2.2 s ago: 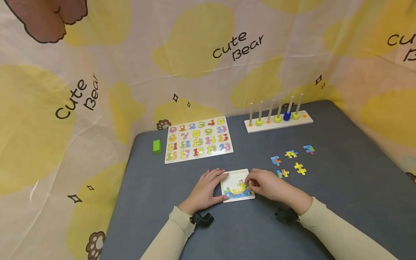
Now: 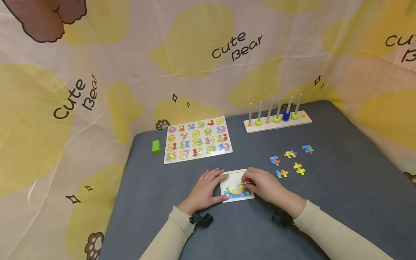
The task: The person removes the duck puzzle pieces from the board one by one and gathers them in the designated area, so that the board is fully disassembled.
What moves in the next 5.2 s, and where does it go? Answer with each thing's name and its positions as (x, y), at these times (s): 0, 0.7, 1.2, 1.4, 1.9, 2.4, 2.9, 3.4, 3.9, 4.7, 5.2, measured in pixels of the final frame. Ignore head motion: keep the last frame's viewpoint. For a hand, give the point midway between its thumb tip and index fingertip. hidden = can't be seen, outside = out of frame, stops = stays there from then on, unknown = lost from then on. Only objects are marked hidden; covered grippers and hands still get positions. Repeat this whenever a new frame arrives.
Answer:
pink and yellow jigsaw piece: (244, 183) (291, 157) (317, 161) stops
right hand: (242, 187) (291, 156) (318, 158) (316, 162) (317, 161) (316, 161) (316, 161) (315, 160) (259, 170) (226, 195) (226, 193)

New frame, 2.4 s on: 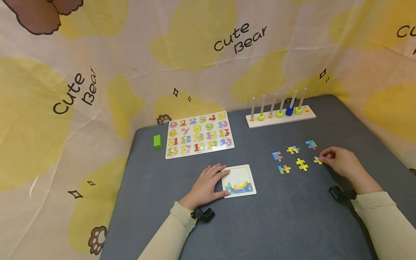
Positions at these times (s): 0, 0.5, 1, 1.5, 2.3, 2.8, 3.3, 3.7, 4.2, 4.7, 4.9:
green and blue corner jigsaw piece: (230, 189) (230, 189) (230, 189) (230, 189) (229, 190) (229, 189) (229, 189) (232, 188) (238, 186) (270, 176) (281, 176)
left hand: (227, 182) (227, 183) (227, 183) (222, 175) stops
right hand: (320, 157) (320, 157) (318, 156) (261, 167) (227, 191) (228, 190) (228, 189) (230, 187) (237, 181) (269, 174) (279, 174)

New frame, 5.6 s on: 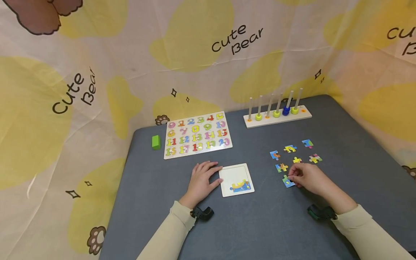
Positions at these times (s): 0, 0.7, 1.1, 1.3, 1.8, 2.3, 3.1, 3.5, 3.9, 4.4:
yellow and blue edge jigsaw piece: (237, 187) (237, 187) (237, 187) (237, 187) (237, 187) (237, 188) (237, 187) (237, 188) (243, 190) (279, 181)
right hand: (287, 180) (286, 184) (284, 182) (276, 176) (234, 186) (235, 189) (234, 189) (239, 189) (244, 191) (283, 182)

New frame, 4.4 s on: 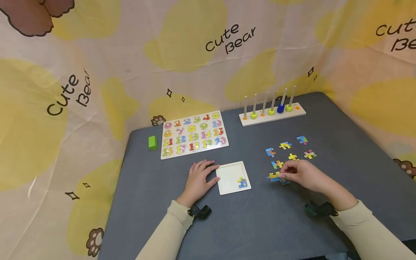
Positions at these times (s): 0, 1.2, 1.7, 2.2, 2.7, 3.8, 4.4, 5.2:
yellow and blue edge jigsaw piece: (275, 177) (301, 174) stops
blue and yellow corner jigsaw piece: (242, 183) (242, 183) (242, 183) (242, 183) (242, 183) (243, 183) (243, 182) (281, 162)
right hand: (278, 178) (302, 174) (301, 172) (300, 172) (260, 172) (240, 187) (240, 190) (280, 165)

